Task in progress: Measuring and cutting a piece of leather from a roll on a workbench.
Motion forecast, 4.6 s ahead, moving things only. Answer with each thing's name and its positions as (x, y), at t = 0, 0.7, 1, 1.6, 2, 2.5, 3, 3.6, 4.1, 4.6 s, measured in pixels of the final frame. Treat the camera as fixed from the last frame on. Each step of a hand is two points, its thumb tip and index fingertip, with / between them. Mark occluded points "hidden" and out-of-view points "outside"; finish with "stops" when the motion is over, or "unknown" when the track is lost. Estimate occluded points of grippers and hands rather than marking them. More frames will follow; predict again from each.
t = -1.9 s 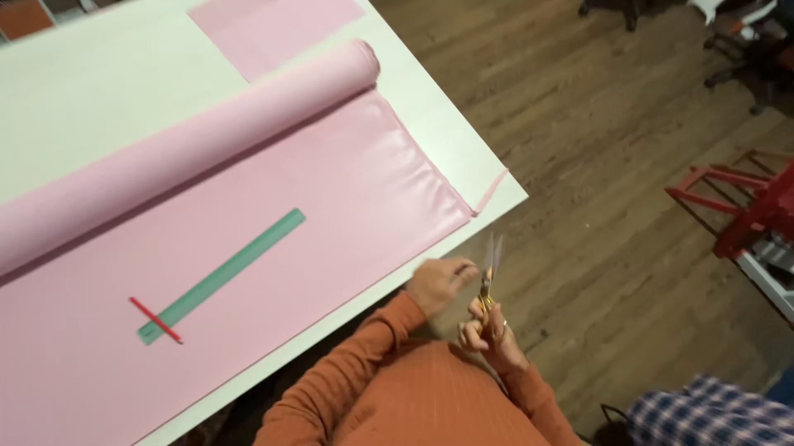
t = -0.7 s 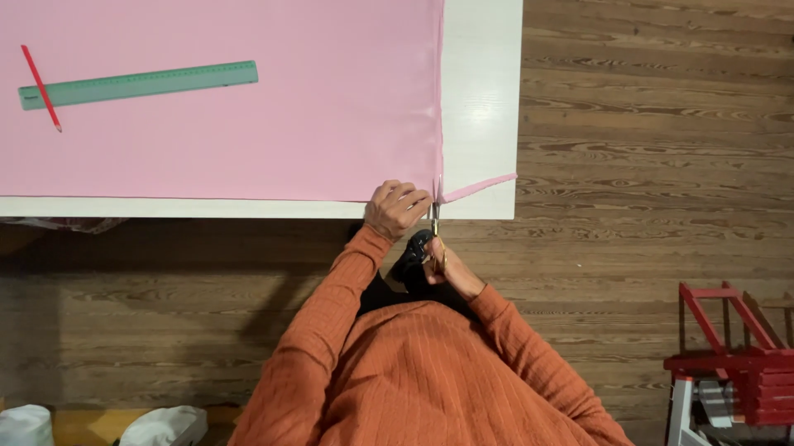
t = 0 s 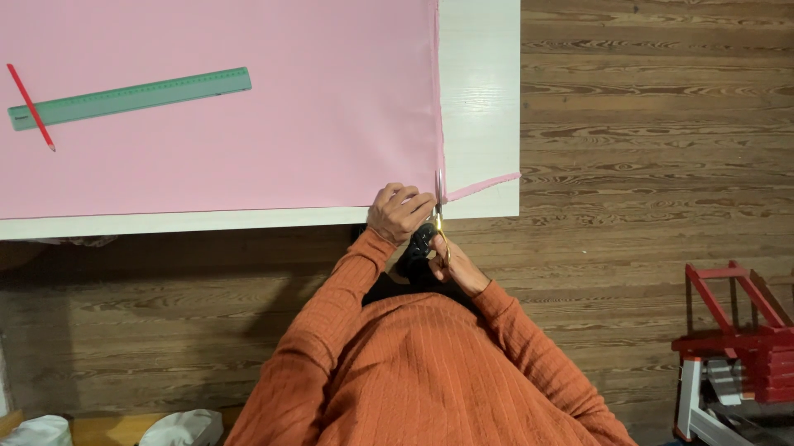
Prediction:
gold-handled scissors: (439, 216) (442, 212) (442, 211) (441, 209) (442, 208) (443, 206) (441, 198) (442, 190) (442, 188) (444, 184)
right hand: (440, 235)/(430, 251) (443, 229)/(434, 247) (443, 226)/(435, 244) (439, 228)/(436, 245) (435, 232)/(429, 239) (447, 221)/(435, 242) (442, 212)/(420, 232) (440, 212)/(428, 225) (446, 206)/(438, 227) (442, 198)/(430, 213)

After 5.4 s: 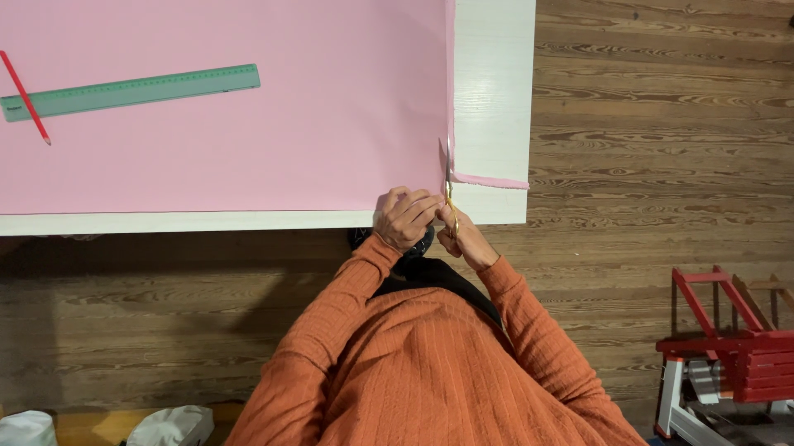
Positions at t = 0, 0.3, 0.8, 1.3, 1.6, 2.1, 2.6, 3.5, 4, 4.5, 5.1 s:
gold-handled scissors: (449, 186) (449, 184) (450, 183) (449, 177) (449, 172) (449, 169) (449, 164) (452, 162) (451, 157) (449, 151) (450, 150)
right hand: (446, 204)/(434, 216) (443, 203)/(429, 209) (442, 206)/(428, 204) (449, 193)/(430, 203) (448, 186)/(430, 200) (443, 186)/(433, 199) (447, 176)/(445, 199) (443, 175)/(432, 167) (447, 166)/(432, 168) (443, 159)/(430, 166) (445, 161)/(433, 179)

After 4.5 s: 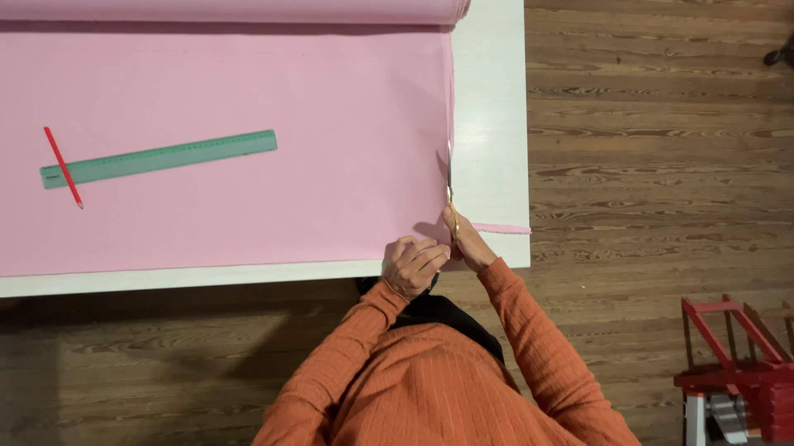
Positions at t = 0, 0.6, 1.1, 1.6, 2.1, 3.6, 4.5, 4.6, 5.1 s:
gold-handled scissors: (450, 196) (452, 193) (451, 190) (452, 187) (454, 190) (446, 158) (441, 145) stops
left hand: (436, 259)/(446, 252) (435, 260)/(445, 254) (431, 260)/(444, 252) (435, 258)/(443, 251) (450, 266)/(441, 241) (447, 261)/(433, 242) (445, 261)/(445, 227) stops
right hand: (445, 205)/(434, 209) (447, 205)/(437, 221) (444, 205)/(433, 201) (457, 196)/(447, 223) (465, 191)/(452, 220) (441, 169)/(423, 192) (442, 151)/(431, 182) (443, 152)/(428, 172) (441, 149)/(435, 178)

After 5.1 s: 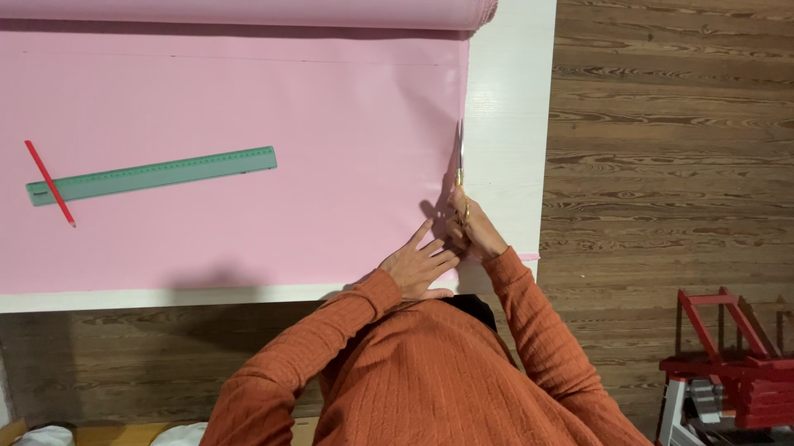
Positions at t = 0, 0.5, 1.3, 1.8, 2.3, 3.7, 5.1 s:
gold-handled scissors: (460, 175) (457, 164) (456, 151) (457, 147) (457, 140) (455, 115) (466, 94)
left hand: (453, 297)/(452, 258) (450, 297)/(452, 257) (449, 299)/(460, 253) (450, 300)/(460, 254) (450, 300)/(463, 253) (446, 303)/(462, 253) (438, 285)/(435, 272)
right hand: (459, 188)/(450, 212) (457, 175)/(447, 199) (458, 162)/(447, 188) (455, 159)/(449, 184) (453, 155)/(449, 175) (457, 126)/(453, 155) (473, 95)/(451, 128)

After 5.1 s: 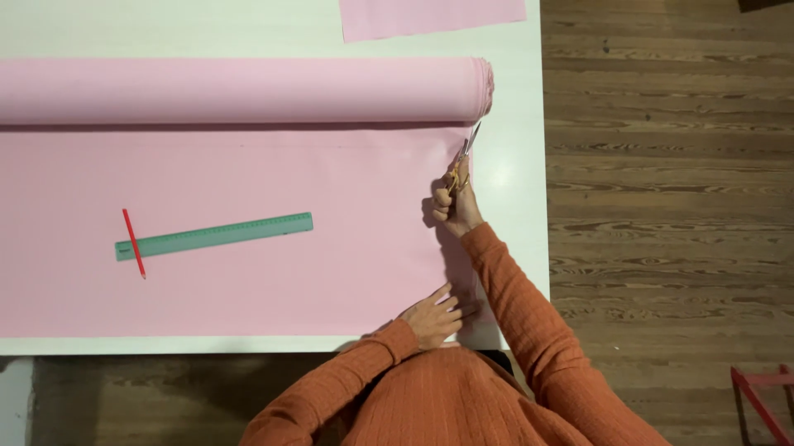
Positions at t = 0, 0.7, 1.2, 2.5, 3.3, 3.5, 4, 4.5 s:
gold-handled scissors: (462, 159) (527, 185) (565, 277) (686, 178) (676, 205) (662, 231) (634, 228) (612, 244)
thin pink leather strip: (476, 301) (481, 264) (516, 277) (618, 198) (647, 226) (622, 257) (598, 235) (588, 254)
left hand: (453, 334)/(450, 322) (478, 327)/(482, 294) (524, 285)/(521, 275) (588, 247)/(566, 196) (691, 229)/(691, 207) (645, 204)/(639, 188) (569, 247)/(561, 222) (542, 239)/(535, 223)
right hand: (468, 159)/(452, 186) (534, 197)/(502, 211) (518, 302)/(537, 290) (646, 205)/(658, 204) (657, 215)/(643, 215) (650, 252)/(640, 246) (609, 237)/(626, 244) (595, 254)/(605, 257)

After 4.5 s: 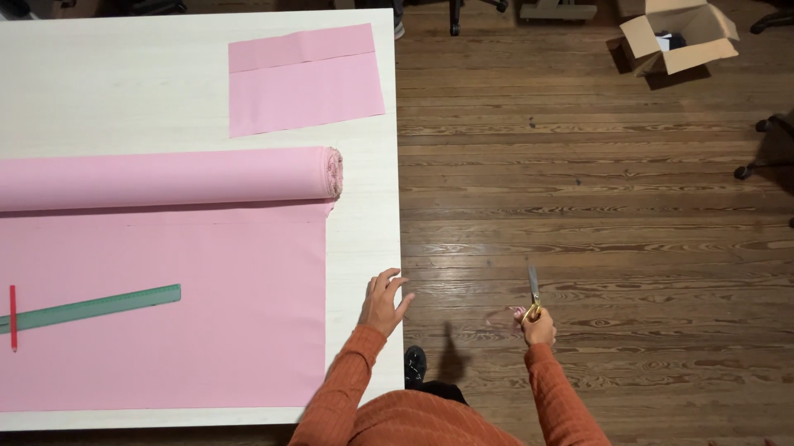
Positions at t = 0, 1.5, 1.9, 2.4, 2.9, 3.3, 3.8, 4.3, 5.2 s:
gold-handled scissors: (535, 302) (478, 241) (413, 217) (496, 275) (518, 323) (417, 229) (16, 298) outside outside
left hand: (412, 298)/(405, 282) (379, 281)/(373, 281) (379, 284)/(371, 283) (382, 280)/(377, 281) (404, 351)/(403, 338) (234, 418)/(239, 393) outside outside outside
right hand: (518, 313)/(530, 316) (461, 256)/(467, 251) (397, 231)/(403, 231) (485, 271)/(486, 288) (519, 306)/(498, 321) (412, 223)/(402, 231) (1, 312)/(36, 311) outside outside

